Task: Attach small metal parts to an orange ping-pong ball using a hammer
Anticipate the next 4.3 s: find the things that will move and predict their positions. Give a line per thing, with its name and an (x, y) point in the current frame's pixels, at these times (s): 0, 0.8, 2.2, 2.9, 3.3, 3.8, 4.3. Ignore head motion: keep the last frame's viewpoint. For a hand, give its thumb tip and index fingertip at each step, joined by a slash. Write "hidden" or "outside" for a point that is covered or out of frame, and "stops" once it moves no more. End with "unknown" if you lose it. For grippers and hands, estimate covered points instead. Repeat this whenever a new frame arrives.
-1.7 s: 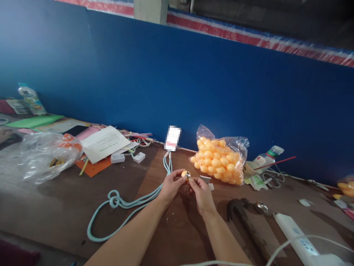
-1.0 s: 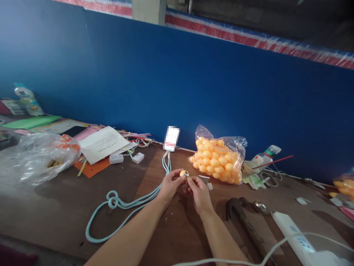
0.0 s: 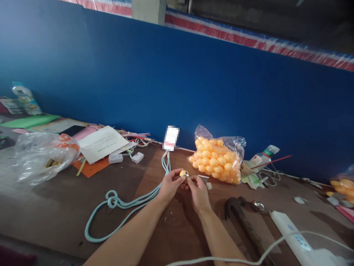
claw hammer with wooden handle: (244, 222) (244, 222) (244, 222) (244, 222) (252, 235) (220, 223) (198, 215)
left hand: (186, 176)/(183, 170) (184, 175)/(185, 172) (186, 177)/(186, 173) (177, 171)/(180, 171) (181, 174)/(183, 170) (183, 176)/(184, 172) (184, 176)/(184, 172)
right hand: (188, 177)/(189, 180) (191, 176)/(187, 174) (188, 178)/(187, 175) (240, 213)/(240, 205) (256, 246)/(261, 243) (224, 235)/(214, 233) (202, 228)/(202, 236)

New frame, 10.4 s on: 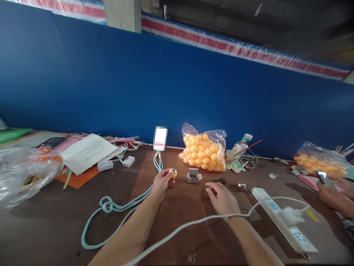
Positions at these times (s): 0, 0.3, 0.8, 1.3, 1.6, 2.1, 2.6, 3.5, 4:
right hand: (211, 188)/(208, 185) (195, 177)/(193, 179) (194, 176)/(193, 179) (191, 168)/(192, 172) (186, 169)/(185, 172) (183, 170)/(183, 173) (180, 172)/(180, 173) stops

